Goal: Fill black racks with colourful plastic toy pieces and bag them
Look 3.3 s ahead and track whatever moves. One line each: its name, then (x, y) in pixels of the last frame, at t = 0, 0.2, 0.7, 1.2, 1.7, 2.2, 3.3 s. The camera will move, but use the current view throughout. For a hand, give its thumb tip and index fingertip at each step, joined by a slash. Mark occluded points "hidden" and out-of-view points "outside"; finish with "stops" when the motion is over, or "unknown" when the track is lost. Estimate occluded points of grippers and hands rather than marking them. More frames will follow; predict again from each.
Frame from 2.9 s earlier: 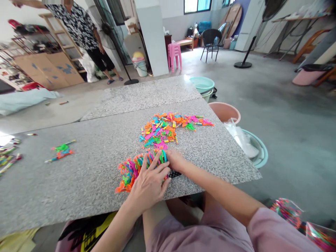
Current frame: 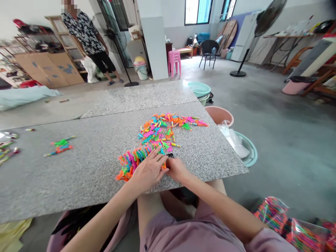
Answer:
pink and green plastic toy pieces: hidden hidden (172, 148) (166, 152) (166, 153) (162, 148) hidden
right hand: (168, 171)/(166, 168) (172, 161)/(168, 157) (180, 149)/(176, 146) (166, 157)/(165, 155) (167, 157)/(163, 153) (163, 153)/(162, 153) (179, 164)/(177, 162)

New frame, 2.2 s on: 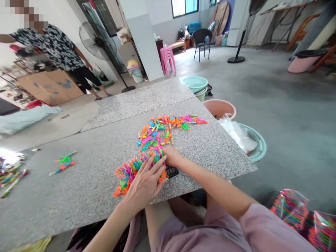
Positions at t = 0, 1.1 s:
right hand: (163, 158)/(162, 158) (180, 168)/(177, 166)

